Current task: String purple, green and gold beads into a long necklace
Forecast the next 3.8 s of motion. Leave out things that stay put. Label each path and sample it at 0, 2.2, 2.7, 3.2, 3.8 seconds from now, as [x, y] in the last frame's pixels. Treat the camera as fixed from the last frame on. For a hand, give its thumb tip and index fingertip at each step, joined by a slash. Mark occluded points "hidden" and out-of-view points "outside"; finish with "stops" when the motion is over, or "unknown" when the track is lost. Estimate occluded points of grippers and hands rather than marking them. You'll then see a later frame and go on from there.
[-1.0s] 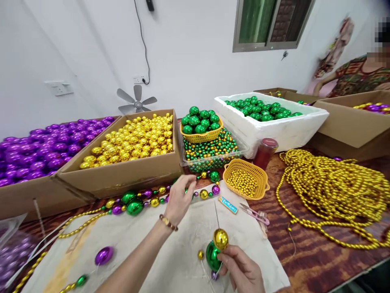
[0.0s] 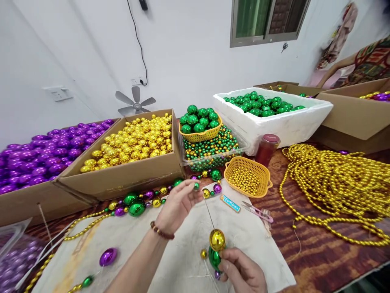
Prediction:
long beading needle: [211, 219] hidden [195, 223] [192, 228] [191, 228]
large gold bead: [217, 240] hidden [206, 248] [203, 252] [201, 252]
small green bead: [196, 186] hidden [200, 233] [197, 239] [196, 238]
large purple bead: hidden [90, 170] [168, 203] [171, 204] [172, 202]
left hand: [195, 182]/[200, 180] [92, 173]/[89, 166] [169, 211]/[166, 195] [170, 208]/[169, 196] [167, 202]/[169, 191]

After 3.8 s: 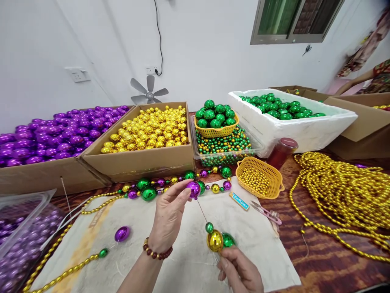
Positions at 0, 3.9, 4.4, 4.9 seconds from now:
long beading needle: [205, 217] hidden hidden [223, 186]
large gold bead: [214, 240] hidden hidden [238, 222]
small green bead: [209, 227] hidden hidden [233, 210]
large purple bead: [193, 190] hidden hidden [228, 196]
left hand: [190, 189]/[190, 179] [215, 154]/[216, 153] [216, 139]/[214, 139] [219, 167]/[224, 167]

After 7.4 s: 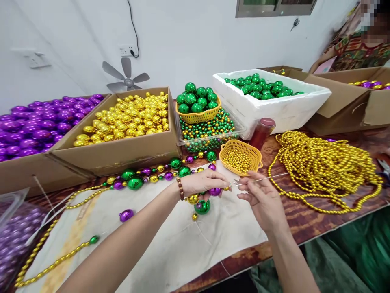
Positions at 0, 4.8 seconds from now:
large gold bead: [193, 198] [156, 203]
large green bead: [202, 206] [134, 214]
left hand: [231, 185]/[232, 191] [191, 180]/[190, 165]

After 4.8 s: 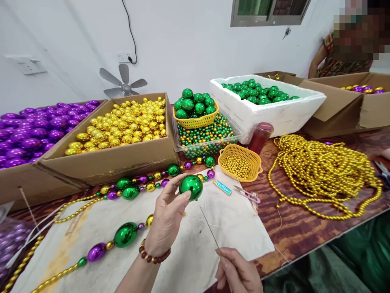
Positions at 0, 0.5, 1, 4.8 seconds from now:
long beading needle: hidden [213, 229] [215, 233] [222, 198]
large green bead: [191, 188] [203, 200] [207, 212] [227, 215]
left hand: [189, 191]/[187, 175] [203, 209]/[197, 186] [210, 222]/[201, 195] unknown

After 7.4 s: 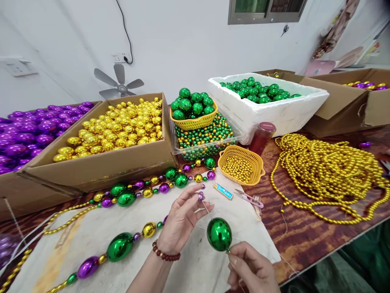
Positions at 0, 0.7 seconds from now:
long beading needle: [208, 212] [222, 205]
small lilac bead: [200, 196] [222, 215]
left hand: [198, 196]/[202, 187] [218, 209]/[225, 209]

